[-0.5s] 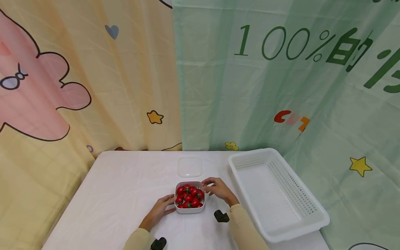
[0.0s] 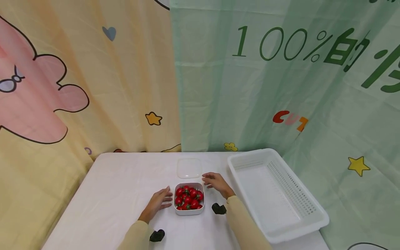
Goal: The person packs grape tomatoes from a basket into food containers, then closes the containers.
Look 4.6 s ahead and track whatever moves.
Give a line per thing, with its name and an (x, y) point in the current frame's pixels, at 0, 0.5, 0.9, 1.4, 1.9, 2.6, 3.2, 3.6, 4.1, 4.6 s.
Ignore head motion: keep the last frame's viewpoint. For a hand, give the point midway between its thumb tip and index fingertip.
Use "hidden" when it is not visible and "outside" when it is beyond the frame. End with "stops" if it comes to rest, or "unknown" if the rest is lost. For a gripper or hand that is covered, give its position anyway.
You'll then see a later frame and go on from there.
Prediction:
left hand: (168, 190) (168, 169) (170, 166) (173, 166) (174, 168) (174, 167) (176, 169) stops
right hand: (201, 178) (203, 166) (203, 162) (202, 162) (203, 164) (201, 164) (200, 166) (199, 168) stops

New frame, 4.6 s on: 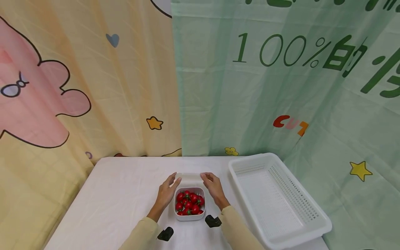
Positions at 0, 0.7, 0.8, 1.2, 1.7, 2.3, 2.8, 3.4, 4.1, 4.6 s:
translucent square plastic lid: (189, 179) (189, 186) (189, 189) (190, 196) (190, 200) stops
left hand: (176, 176) (177, 190) (177, 192) (177, 201) (177, 208) (177, 210) (178, 204) stops
right hand: (199, 176) (199, 192) (199, 194) (199, 203) (198, 209) (197, 210) (198, 204) stops

